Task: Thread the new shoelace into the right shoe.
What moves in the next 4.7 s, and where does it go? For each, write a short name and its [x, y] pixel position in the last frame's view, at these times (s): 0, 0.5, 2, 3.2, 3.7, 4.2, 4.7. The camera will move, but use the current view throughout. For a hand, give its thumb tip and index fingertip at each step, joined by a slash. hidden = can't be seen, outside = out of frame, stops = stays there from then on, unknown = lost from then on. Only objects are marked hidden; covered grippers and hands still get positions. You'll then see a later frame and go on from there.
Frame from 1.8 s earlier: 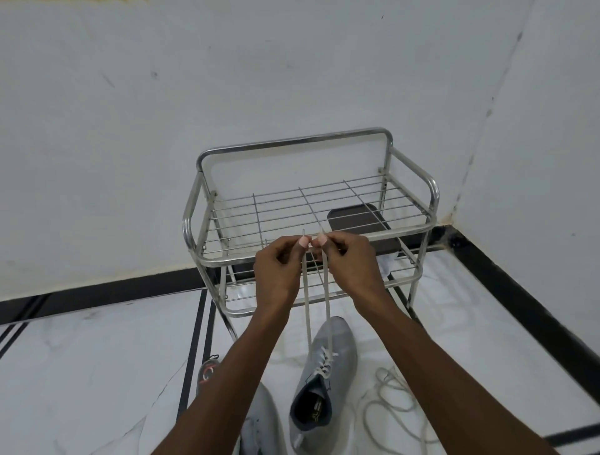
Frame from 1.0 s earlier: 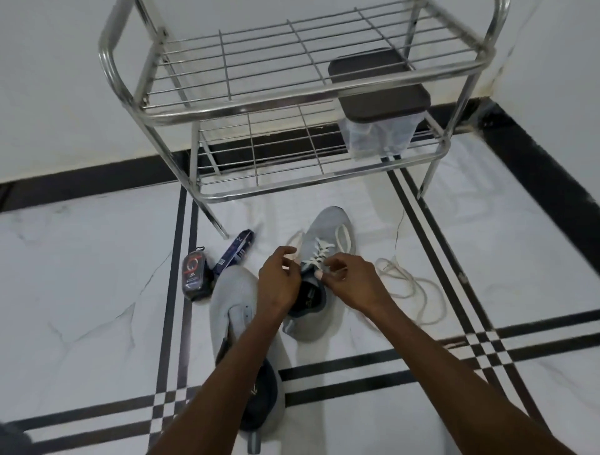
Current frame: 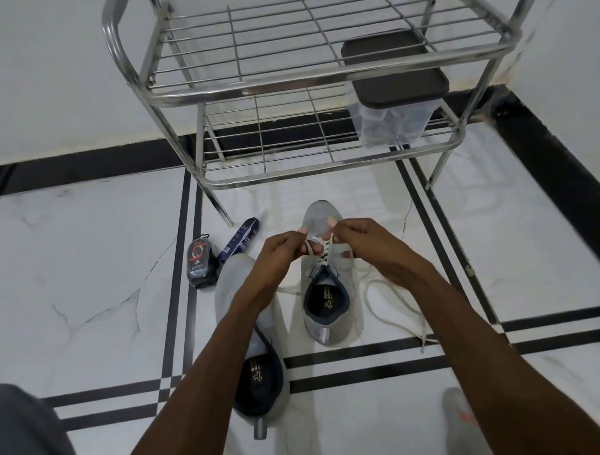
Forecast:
off-white shoelace: [323, 250] [324, 238] [325, 252] [325, 263] stops
left hand: [303, 228]/[315, 250] [309, 232]/[323, 223] [312, 238]/[310, 234] [278, 262]/[284, 264] [273, 265]/[279, 259] [287, 262]/[288, 257] [317, 267]/[315, 257]
right hand: [329, 217]/[325, 242] [330, 233]/[320, 218] [321, 253]/[327, 248] [369, 261]/[368, 265] [373, 260]/[371, 261] [358, 268]/[354, 263] [333, 261]/[334, 263]

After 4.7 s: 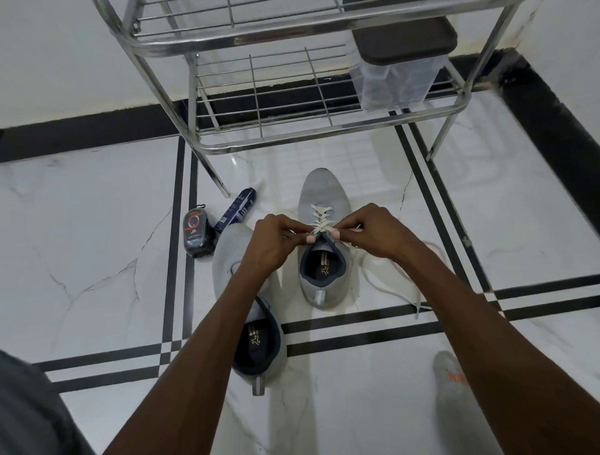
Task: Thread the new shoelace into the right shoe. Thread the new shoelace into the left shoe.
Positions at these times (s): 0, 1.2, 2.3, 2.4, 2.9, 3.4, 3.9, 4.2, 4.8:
grey sneaker: [324, 239] [327, 238] [372, 243] stops
off-white shoelace: [322, 225] [330, 223] [358, 233] stops
off-white shoelace: [394, 276] [402, 254] [335, 215] [329, 216] [308, 211] [310, 222] [302, 231] [311, 231] [288, 239]
left hand: [314, 236]/[312, 227] [317, 227]/[319, 221] [314, 210]/[341, 224] [306, 212]/[329, 225] [302, 219]/[299, 213] [309, 209]/[302, 208] [269, 213]/[270, 220] [303, 209]/[299, 215] [266, 222]/[266, 221]
right hand: [331, 231]/[331, 233] [357, 275]/[388, 228] [334, 198]/[331, 197] [329, 199]/[326, 197] [309, 193]/[303, 191] [310, 209]/[305, 203] [313, 217]/[323, 233] [316, 182]/[309, 194] [272, 205]/[271, 204]

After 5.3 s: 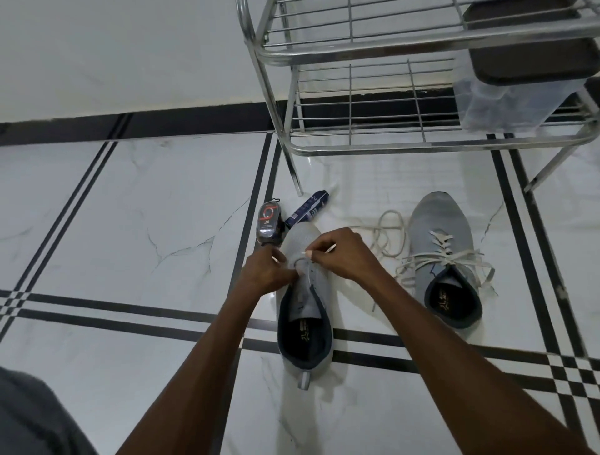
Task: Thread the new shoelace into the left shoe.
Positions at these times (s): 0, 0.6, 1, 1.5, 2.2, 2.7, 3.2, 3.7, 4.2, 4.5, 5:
grey sneaker: [305, 300] [306, 300] [301, 305] [308, 309] [313, 299] [310, 302] [311, 303] [314, 301] [316, 304] stops
off-white shoelace: [377, 242] [371, 240] [365, 243] [370, 247] [370, 239] [371, 241] [370, 243] [359, 248] [364, 249] [299, 272] [293, 273]
left hand: [301, 272]/[284, 263] [290, 272]/[289, 267] [289, 273]/[289, 268] [292, 282]/[292, 276] [293, 274]/[295, 268] [291, 273]/[292, 263] [288, 272]/[295, 266] [247, 273]/[251, 270] [280, 273]/[284, 271] [237, 277]/[219, 267] [258, 275]/[247, 268]
right hand: [310, 252]/[309, 253] [310, 266]/[304, 267] [304, 267]/[304, 272] [306, 270]/[305, 277] [309, 266]/[309, 271] [310, 269]/[309, 272] [306, 267]/[305, 271] [310, 265]/[315, 271] [306, 271]/[309, 276] [309, 272]/[313, 275] [312, 272]/[310, 273]

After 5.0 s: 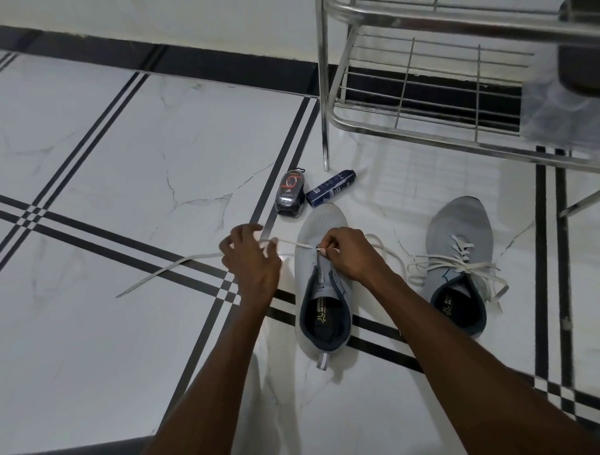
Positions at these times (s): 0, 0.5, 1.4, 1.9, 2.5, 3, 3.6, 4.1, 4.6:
off-white shoelace: [305, 246] [323, 248] [325, 245] [326, 244] [343, 231] [318, 236] [305, 239] [300, 252] [282, 253]
left hand: [271, 241]/[261, 231] [304, 247]/[305, 250] [304, 245]/[304, 248] [283, 238]/[286, 241] [342, 235]/[330, 212] [320, 213]/[320, 214] [293, 218]/[292, 224] [322, 234]/[316, 213] [323, 233]/[321, 234]
right hand: [323, 249]/[322, 249] [345, 246]/[348, 245] [359, 211]/[355, 220] [352, 231]/[353, 236] [336, 203]/[339, 215] [336, 211]/[340, 215] [342, 219]/[349, 223] [344, 222]/[340, 223] [327, 265]/[341, 249]

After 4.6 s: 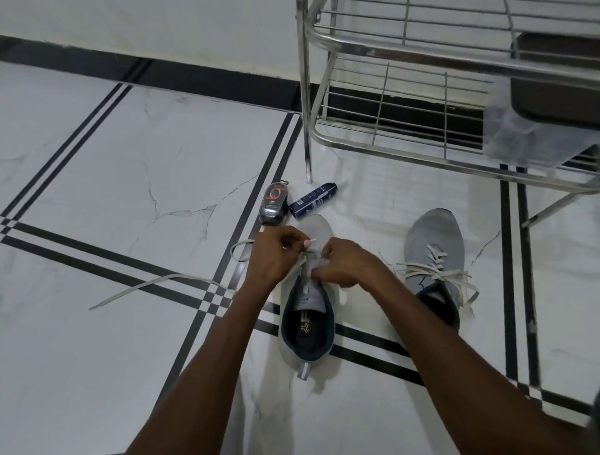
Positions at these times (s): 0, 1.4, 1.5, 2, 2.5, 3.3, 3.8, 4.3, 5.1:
grey sneaker: [308, 293] [311, 289] [312, 290] [305, 287] [307, 287] [304, 288] [301, 287] [297, 286] [298, 281]
off-white shoelace: [267, 263] [256, 269] [256, 269] [305, 251] [308, 252] stops
left hand: [307, 243]/[305, 244] [312, 252]/[312, 250] [310, 249]/[303, 244] [314, 261]/[315, 276] [312, 263]/[316, 274] [313, 263]/[316, 267] [295, 248]/[289, 242] [243, 250]/[240, 250] [303, 240]/[299, 251]
right hand: [311, 274]/[324, 259] [322, 256]/[323, 258] [324, 253]/[325, 257] [383, 219]/[388, 210] [415, 222]/[412, 223] [329, 247]/[330, 232] [333, 247]/[330, 248] [335, 247]/[335, 250] [320, 237]/[326, 248]

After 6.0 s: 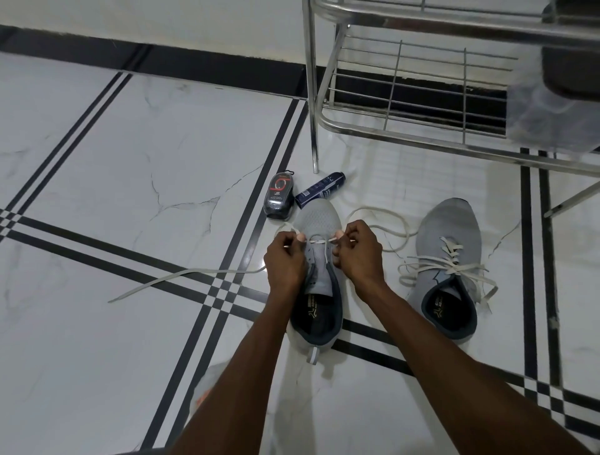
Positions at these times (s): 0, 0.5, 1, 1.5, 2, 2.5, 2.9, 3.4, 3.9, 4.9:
grey sneaker: [317, 277] [343, 154] [343, 154] [343, 154] [343, 154] [343, 154] [343, 154] [343, 154] [312, 265] [310, 270]
off-white shoelace: [319, 240] [317, 243] [323, 192] [321, 68] outside outside outside [315, 183] [311, 205] [315, 212]
left hand: [301, 232]/[304, 239] [301, 228]/[309, 237] [292, 134]/[311, 146] outside outside unknown
right hand: [341, 232]/[346, 239] [330, 218]/[321, 227] [339, 133]/[320, 147] outside outside unknown

